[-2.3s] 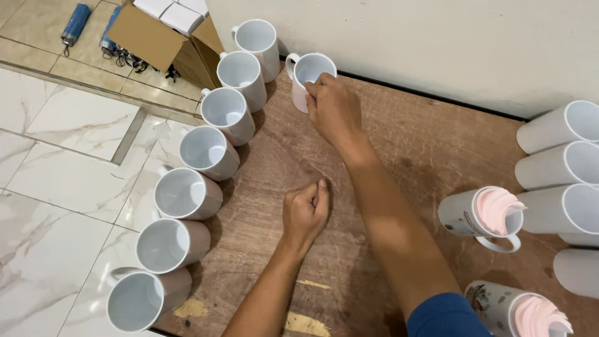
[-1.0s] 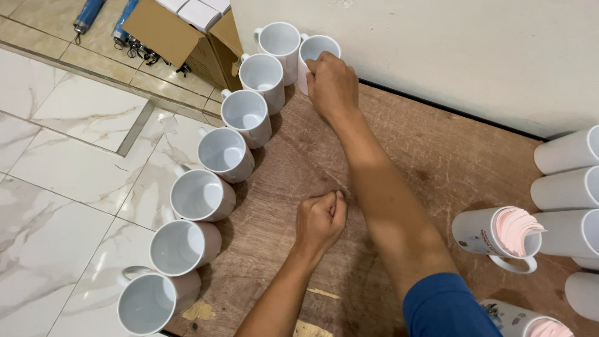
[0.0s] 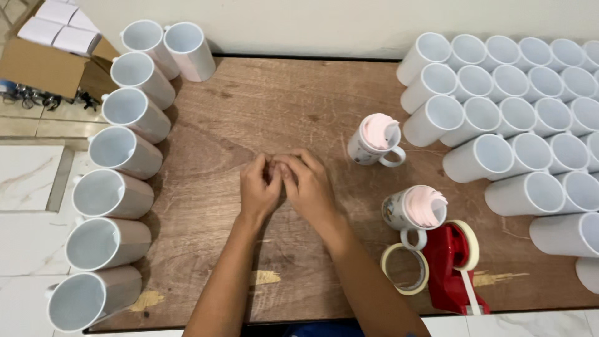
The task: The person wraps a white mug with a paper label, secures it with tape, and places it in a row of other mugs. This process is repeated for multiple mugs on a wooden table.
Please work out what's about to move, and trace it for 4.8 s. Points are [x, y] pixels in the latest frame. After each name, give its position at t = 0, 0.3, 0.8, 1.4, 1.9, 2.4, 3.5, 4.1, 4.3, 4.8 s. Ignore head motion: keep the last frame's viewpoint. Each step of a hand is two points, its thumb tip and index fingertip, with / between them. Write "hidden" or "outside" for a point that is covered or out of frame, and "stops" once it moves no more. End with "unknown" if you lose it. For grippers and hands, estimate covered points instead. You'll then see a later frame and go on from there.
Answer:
plain white mug: [477, 158] [477, 158] [468, 164] [500, 175] [376, 243] [361, 236] [344, 251] [344, 253] [342, 253] [341, 248]
red tape dispenser: [453, 267] [453, 267] [453, 267] [453, 267] [453, 267] [453, 267] [453, 267] [453, 267] [453, 267] [472, 265]
left hand: [280, 163]/[274, 169] [378, 198]/[380, 186] [501, 240]/[493, 229] [484, 242]/[478, 239] [394, 261]/[393, 211] [375, 251]/[379, 205] [361, 271]/[351, 262] [354, 269]/[348, 280] [353, 268]/[348, 280] [356, 267]/[352, 277]
right hand: [282, 161]/[275, 156] [390, 203]/[379, 187] [501, 198]/[501, 175] [557, 221]/[556, 220] [447, 301]/[441, 286] [418, 276]/[409, 264] [373, 300]/[361, 243] [463, 326]/[469, 323] [451, 320]/[468, 310] [458, 291]/[471, 284]

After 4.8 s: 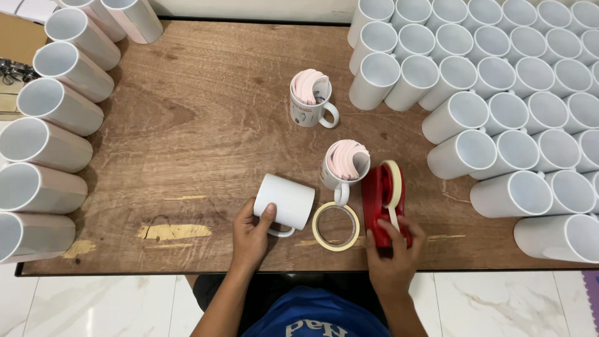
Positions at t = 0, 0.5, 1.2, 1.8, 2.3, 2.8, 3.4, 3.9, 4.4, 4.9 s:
plain white mug: [284, 201] [283, 203] [284, 202] [286, 204] [299, 205] [301, 205] [299, 207] [302, 207] [304, 209] [307, 205]
red tape dispenser: [385, 205] [396, 160] stops
roll of masking tape: [335, 227] [335, 227] [376, 234] stops
printed mug holding pink labels: [344, 166] [344, 166] [344, 166] [348, 145] [346, 138] stops
pink paper label: hidden hidden hidden hidden [361, 129] [367, 120] [303, 212] [303, 207] stops
left hand: [272, 205]/[271, 217] [275, 203]/[275, 214] [274, 205]/[272, 216] [276, 205]/[275, 213] [289, 202]/[289, 207] [287, 203]/[290, 206] [292, 212]/[292, 206] [290, 213]/[291, 213] [295, 227]/[293, 182] [296, 226]/[295, 191]
right hand: [371, 231]/[381, 223] [384, 184]/[401, 169] [391, 230]/[392, 222] [343, 179]/[356, 188] [359, 140]/[362, 134] [368, 125]/[372, 126] [290, 194]/[290, 175] [311, 227]/[309, 203] [317, 226]/[313, 203] [317, 228]/[316, 198]

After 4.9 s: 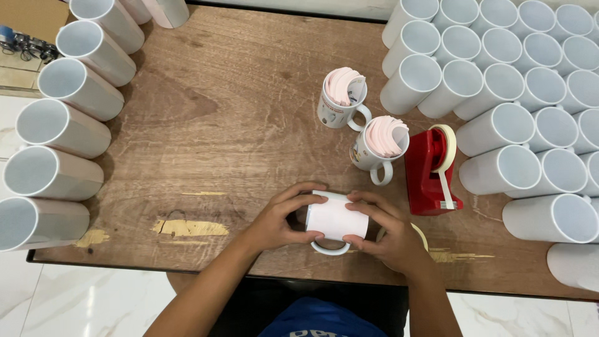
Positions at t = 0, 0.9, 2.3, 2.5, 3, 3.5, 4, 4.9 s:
plain white mug: [337, 215] [336, 215] [332, 204] [334, 208] [330, 204] stops
pink paper label: [338, 218] [337, 217] [361, 210] [345, 222] [331, 210] stops
left hand: [325, 238]/[326, 200] [325, 235]/[325, 198] [326, 202]/[327, 176] [326, 199]/[326, 183] [313, 191]/[319, 166] [316, 228]/[321, 192] [315, 230]/[318, 191] [314, 232]/[316, 193]
right hand: [345, 240]/[346, 208] [344, 240]/[349, 203] [358, 230]/[364, 197] [348, 244]/[355, 214] [338, 230]/[343, 198] [337, 229]/[344, 196] [337, 233]/[344, 197] [338, 234]/[343, 200]

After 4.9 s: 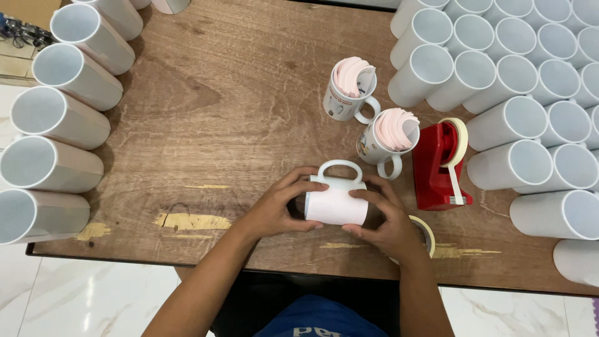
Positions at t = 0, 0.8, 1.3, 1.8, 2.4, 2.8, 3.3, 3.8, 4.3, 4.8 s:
small piece of masking tape: hidden hidden hidden hidden hidden hidden [463, 203] [457, 215] [378, 203] [340, 191]
right hand: [346, 229]/[351, 195] [345, 229]/[352, 194] [344, 230]/[351, 195] [345, 230]/[352, 195] [452, 219]/[458, 209] [460, 191]/[460, 187] [463, 207]/[474, 198] [458, 221]/[478, 216] [383, 206]/[386, 204] [338, 195]/[339, 191]

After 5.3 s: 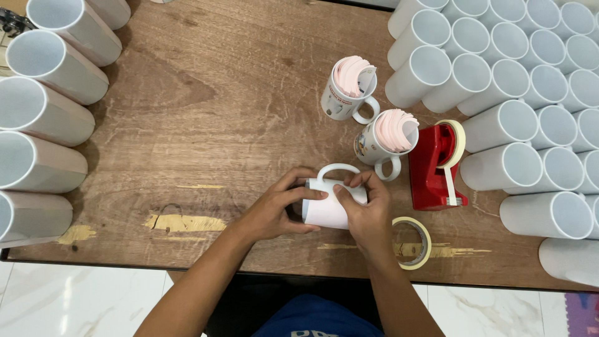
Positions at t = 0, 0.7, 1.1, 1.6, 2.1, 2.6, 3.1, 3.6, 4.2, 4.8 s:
small piece of masking tape: hidden hidden hidden hidden [463, 192] [452, 210] [460, 222] [336, 231] [332, 222] [332, 221]
right hand: [336, 187]/[349, 188] [333, 193]/[354, 187] [349, 232]/[366, 196] [452, 192]/[456, 192] [460, 195]/[464, 190] [447, 210]/[474, 208] [453, 224]/[471, 213] [337, 233]/[355, 230] [332, 223]/[364, 218] [328, 222]/[377, 196]

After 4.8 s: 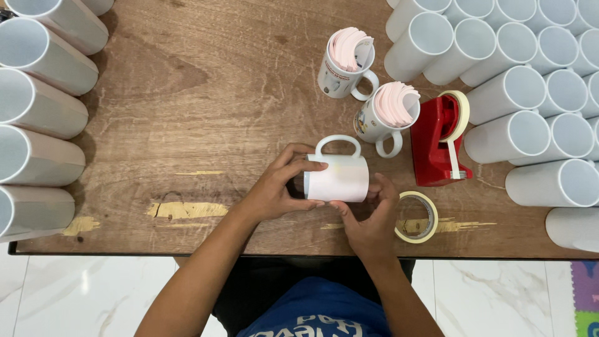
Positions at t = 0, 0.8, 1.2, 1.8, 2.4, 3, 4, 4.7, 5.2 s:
plain white mug: [336, 178] [336, 177] [336, 177] [335, 197] [323, 189] stops
pink paper label: hidden hidden hidden hidden [367, 53] [367, 46] [323, 198] stops
left hand: [324, 205]/[324, 167] [324, 205]/[326, 167] [323, 205]/[322, 156] [330, 231]/[324, 197] [310, 178]/[295, 157] [314, 189]/[293, 160] [304, 204]/[285, 170] [312, 214]/[306, 178] [311, 220]/[305, 179]
right hand: [331, 202]/[380, 174] [345, 200]/[368, 167] [345, 197]/[353, 189] [364, 210]/[364, 210] [360, 68]/[364, 50] [365, 58]/[373, 35] [309, 176]/[298, 156] [331, 216]/[328, 181] [331, 215]/[329, 182]

